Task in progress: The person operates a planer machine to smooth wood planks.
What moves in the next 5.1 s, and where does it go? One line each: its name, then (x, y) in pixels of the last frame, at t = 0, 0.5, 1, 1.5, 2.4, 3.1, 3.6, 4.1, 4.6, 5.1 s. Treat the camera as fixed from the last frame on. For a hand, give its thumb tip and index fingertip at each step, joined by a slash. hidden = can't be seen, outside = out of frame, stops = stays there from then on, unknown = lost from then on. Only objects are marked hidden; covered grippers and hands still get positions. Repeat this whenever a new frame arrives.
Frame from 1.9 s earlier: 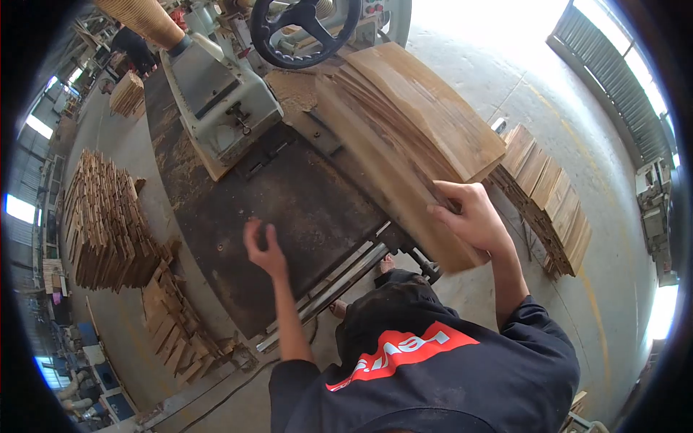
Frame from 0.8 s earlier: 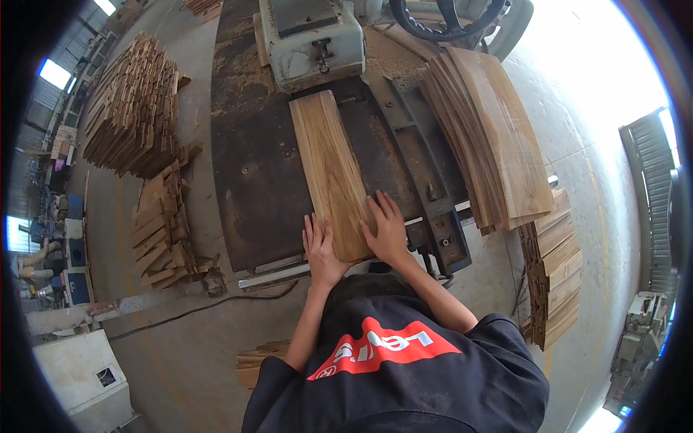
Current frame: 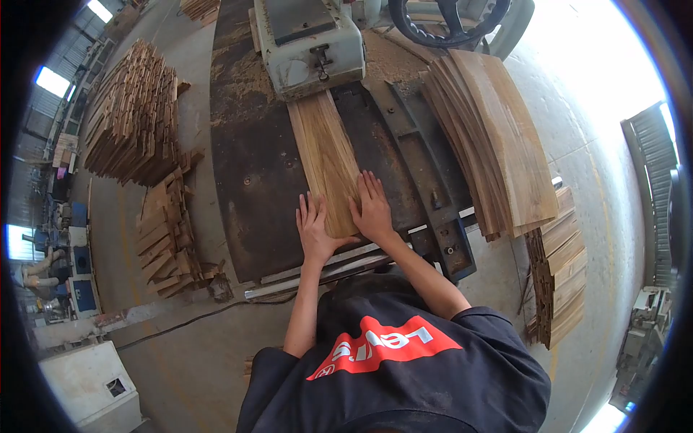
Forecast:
narrow dark-grained wood plank: (324, 155) (322, 148) (316, 120) (313, 114) (312, 107) hidden hidden hidden hidden hidden
wide light wood plank: (512, 132) (512, 132) (512, 132) (512, 132) (504, 143) (347, 198) (331, 188) (318, 173) (317, 163) (309, 142)
left hand: (357, 241)/(319, 196) (354, 229)/(318, 185) (345, 201)/(311, 157) (335, 175)/(299, 150) (323, 165)/(295, 150) (381, 298)/(325, 241) (351, 271)/(313, 230) (344, 252)/(303, 210) (343, 244)/(301, 201) (335, 221)/(295, 179)
right hand: (352, 199)/(362, 175) (348, 188)/(359, 164) (340, 159)/(350, 136) (336, 136)/(344, 115) (493, 199)/(506, 175) (390, 221)/(383, 215) (376, 218)/(378, 194) (360, 212)/(366, 186) (354, 195)/(361, 174) (348, 171)/(353, 152)

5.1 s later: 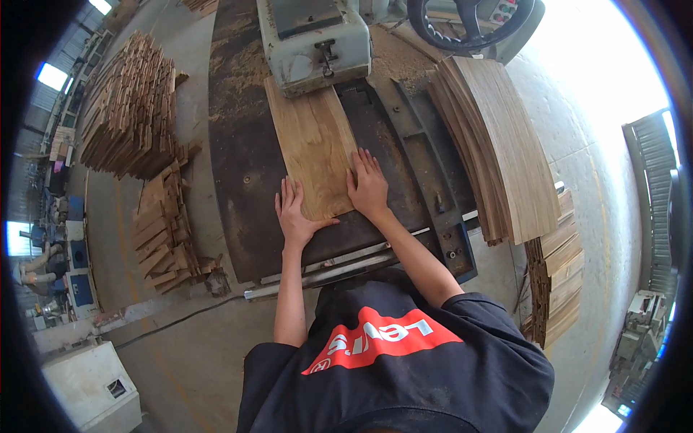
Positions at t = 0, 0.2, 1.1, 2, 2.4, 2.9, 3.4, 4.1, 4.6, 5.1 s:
wide light wood plank: (312, 141) (309, 129) (307, 113) (307, 113) (307, 113) hidden hidden hidden hidden hidden
wide brown wood plank: (511, 141) (511, 141) (511, 141) (445, 182) (338, 214) (332, 195) (326, 189) (321, 166) (312, 147) (307, 122)
left hand: (337, 222)/(296, 179) (332, 208)/(293, 167) (327, 183)/(278, 160) (369, 246)/(332, 210) (350, 311)/(298, 246) (353, 290)/(315, 235) (350, 277)/(316, 231) (345, 250)/(307, 201) (338, 227)/(302, 178) (327, 194)/(294, 149)
right hand: (351, 171)/(357, 152) (347, 158)/(352, 140) (443, 144)/(457, 122) (480, 214)/(475, 211) (371, 236)/(366, 231) (376, 209)/(377, 197) (365, 230)/(370, 204) (355, 205)/(361, 181) (349, 178)/(353, 158) (343, 144)/(346, 131)

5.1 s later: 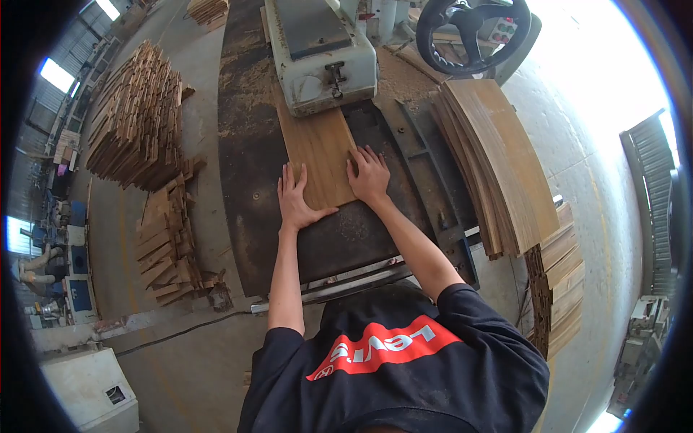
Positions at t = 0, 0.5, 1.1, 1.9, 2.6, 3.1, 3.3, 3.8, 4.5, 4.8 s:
wide brown wood plank: (316, 141) (317, 134) (314, 127) hidden hidden hidden hidden hidden hidden hidden
golden streaked wood plank: (507, 160) (507, 160) (511, 172) (360, 219) (341, 207) (334, 207) (331, 203) (324, 175) (315, 144) (317, 144)
left hand: (335, 211)/(303, 166) (327, 189)/(293, 160) (322, 182)/(287, 160) (346, 273)/(329, 249) (365, 288)/(327, 243) (368, 285)/(328, 239) (362, 281)/(322, 232) (351, 257)/(312, 206) (343, 224)/(307, 177) (338, 206)/(298, 165)
right hand: (351, 163)/(353, 150) (386, 160)/(388, 141) (502, 205)/(513, 184) (387, 230)/(381, 235) (394, 232)/(401, 213) (372, 243)/(380, 217) (367, 239)/(376, 214) (357, 215)/(366, 190) (349, 182)/(357, 159) (346, 166)/(355, 142)

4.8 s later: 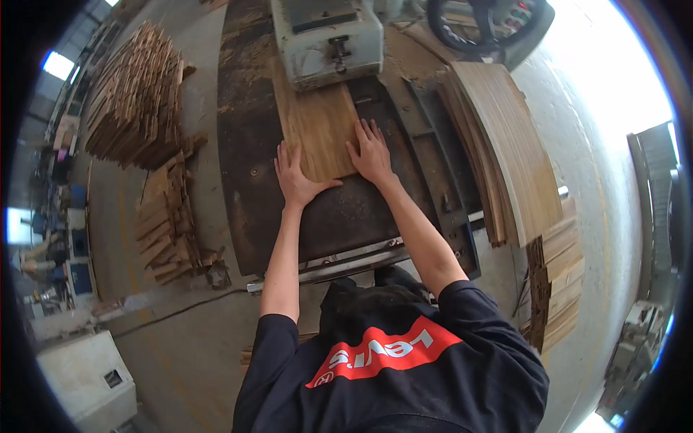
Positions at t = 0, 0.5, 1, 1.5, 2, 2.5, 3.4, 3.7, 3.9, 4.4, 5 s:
wide pale long-grained wood plank: (512, 146) (512, 146) (505, 162) (372, 204) (338, 200) (336, 188) (325, 154) (321, 127) (317, 120) (322, 109) (322, 109)
left hand: (339, 185)/(298, 141) (338, 184)/(291, 153) (325, 176)/(287, 157) (387, 301)/(348, 237) (359, 282)/(319, 237) (350, 272)/(312, 224) (335, 235)/(299, 184) (327, 202)/(294, 155) (325, 191)/(291, 149) (316, 174)/(275, 145) (312, 169)/(278, 143)
right hand: (349, 144)/(358, 119) (485, 176)/(515, 155) (494, 203)/(501, 178) (408, 212)/(402, 199) (393, 204)/(396, 186) (377, 227)/(375, 206) (364, 184)/(366, 169) (355, 155)/(357, 146) (349, 144)/(352, 134) (389, 143)/(400, 118) (493, 205)/(516, 189)

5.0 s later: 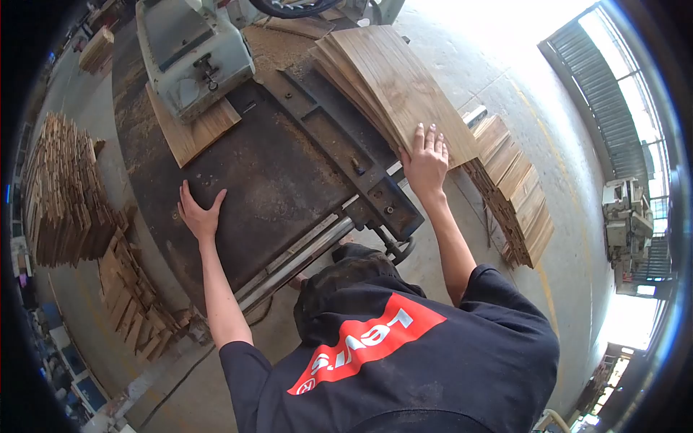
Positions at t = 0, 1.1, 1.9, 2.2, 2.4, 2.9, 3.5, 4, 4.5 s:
wide knotted wood plank: (406, 92) (252, 208) (236, 193) (239, 195) (232, 188) (218, 166) (204, 138) (208, 129) (208, 129)
pale-edged wood plank with round knot: hidden (396, 89) (396, 89) (396, 89) (396, 89) (396, 89) (396, 89) (396, 89) (401, 106)
left hand: (222, 190)/(184, 180) (316, 281)/(256, 250) (292, 268)/(251, 241) (296, 271)/(256, 244) (289, 263)/(249, 236) (270, 237)/(230, 208) (242, 195)/(207, 170) (221, 188)/(190, 184) (215, 190)/(193, 185)
right hand: (405, 148)/(422, 124) (311, 219)/(304, 222) (303, 221)/(292, 201) (299, 217)/(291, 193) (288, 212)/(282, 185) (263, 186)/(263, 162) (237, 148)/(239, 129) (357, 134)/(375, 104) (401, 168)/(422, 147)

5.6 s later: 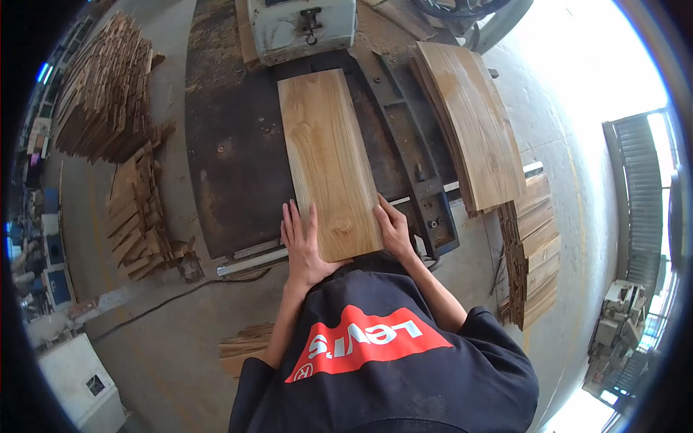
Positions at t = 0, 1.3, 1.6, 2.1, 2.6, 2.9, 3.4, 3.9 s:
pale-edged wood plank with round knot: (328, 162) (309, 154) (306, 140) (300, 117) (292, 85) (289, 84) (300, 78) (300, 78)
left hand: (351, 257)/(308, 203) (336, 239)/(295, 204) (334, 228)/(291, 192) (326, 209)/(283, 170) (310, 165)/(271, 129) (304, 142)/(261, 114) (299, 134)/(255, 112) (290, 138)/(259, 126)
right hand: (375, 207)/(374, 193) (396, 186)/(405, 169) (343, 189)/(351, 161) (335, 161)/(345, 136) (320, 118)/(329, 98) (313, 103)/(323, 84) (456, 172)/(487, 152) (468, 186)/(479, 176)

